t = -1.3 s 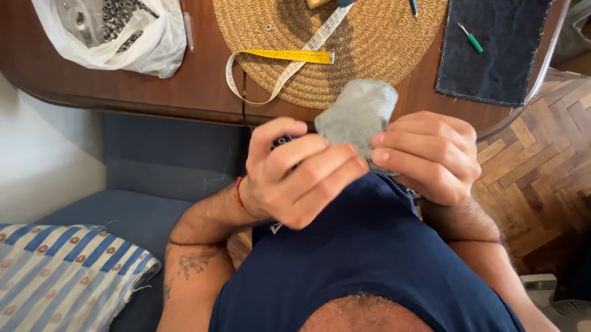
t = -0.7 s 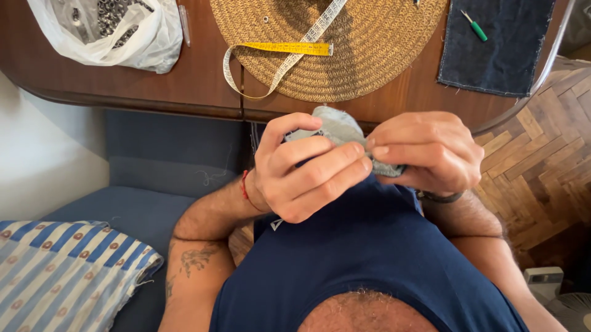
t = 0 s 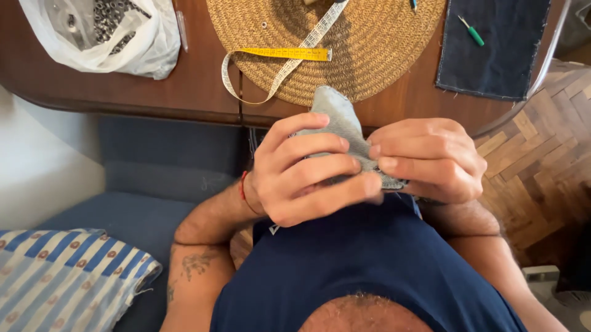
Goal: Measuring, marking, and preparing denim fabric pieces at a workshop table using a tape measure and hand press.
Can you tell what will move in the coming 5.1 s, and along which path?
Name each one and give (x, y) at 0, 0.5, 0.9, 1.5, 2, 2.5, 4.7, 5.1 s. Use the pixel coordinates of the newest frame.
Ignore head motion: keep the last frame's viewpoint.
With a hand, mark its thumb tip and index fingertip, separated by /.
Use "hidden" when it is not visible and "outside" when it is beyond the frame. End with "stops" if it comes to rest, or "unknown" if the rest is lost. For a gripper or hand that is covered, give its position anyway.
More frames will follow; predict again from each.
denim piece with pale grey reverse side: (344, 131) (353, 141) (358, 147) (345, 138) (335, 100) (331, 126) (323, 59) (323, 59)
left hand: (377, 201)/(371, 182) (360, 175)/(373, 172) (358, 177)/(364, 164) (332, 141)/(338, 138) (343, 141)/(348, 138) (344, 158)/(356, 95) outside outside
right hand: (393, 177)/(387, 156) (381, 181)/(389, 157) (369, 179)/(378, 156) (358, 132)/(351, 129) (366, 135)/(363, 134) (357, 153)/(353, 154) unknown

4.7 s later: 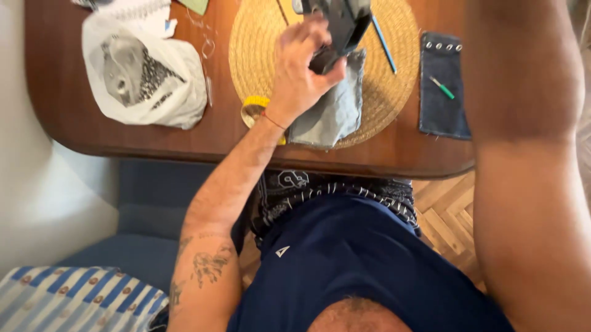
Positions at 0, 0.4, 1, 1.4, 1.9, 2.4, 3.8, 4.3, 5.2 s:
denim piece with pale grey reverse side: (332, 106) (332, 106) (332, 106) (332, 106) (332, 106) (332, 106) (374, 206) (369, 175) (396, 188)
hand press with blue-handled lever: (342, 26) (337, 18) (359, 87) (343, 12) (343, 24) (337, 15) (330, 53) stops
left hand: (345, 59)/(329, 48) (345, 60)/(334, 55) outside outside outside outside (378, 208)/(375, 197) (362, 181)/(367, 173) (380, 142)/(370, 136)

